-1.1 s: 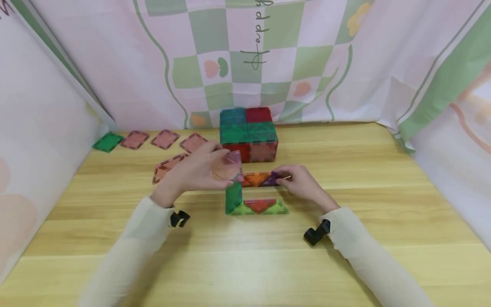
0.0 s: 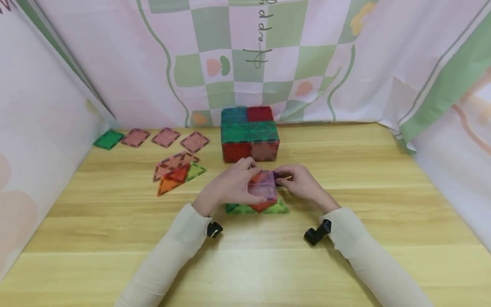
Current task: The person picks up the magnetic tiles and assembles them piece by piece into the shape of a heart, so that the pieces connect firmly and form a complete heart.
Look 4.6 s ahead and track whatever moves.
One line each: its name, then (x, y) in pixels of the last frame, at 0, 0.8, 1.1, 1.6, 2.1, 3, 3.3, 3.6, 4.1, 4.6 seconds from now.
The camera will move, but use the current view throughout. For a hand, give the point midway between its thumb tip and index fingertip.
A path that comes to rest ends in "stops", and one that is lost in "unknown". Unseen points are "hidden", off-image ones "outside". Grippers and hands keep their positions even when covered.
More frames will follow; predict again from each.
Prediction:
red triangle tile: hidden hidden (247, 182) (246, 182) (248, 193) (253, 220) (262, 219) (273, 215) (277, 209) (277, 208)
orange triangle tile: (259, 178) (258, 178) (258, 178) (256, 177) (251, 176) (247, 208) (254, 207) (263, 208) (262, 205) (258, 203)
purple triangle tile: (274, 181) (274, 181) (275, 180) (274, 179) (268, 177) (237, 186) (237, 189) (235, 197) (238, 200) (241, 202)
green square tile: (230, 207) (230, 207) (230, 207) (231, 190) (227, 191) (260, 216) (268, 214) (271, 203) (275, 190) (278, 186)
lime and red trapezoid of triangle tiles: (260, 207) (260, 207) (260, 207) (260, 207) (257, 204) (273, 189) (272, 182) (262, 177) stops
left hand: (274, 185) (271, 185) (264, 183) (259, 184) (256, 183) (255, 203) (262, 206) (268, 209) (263, 206) (221, 150)
right hand: (284, 177) (285, 177) (285, 177) (287, 175) (286, 208) (276, 184) (275, 187) (277, 186) stops

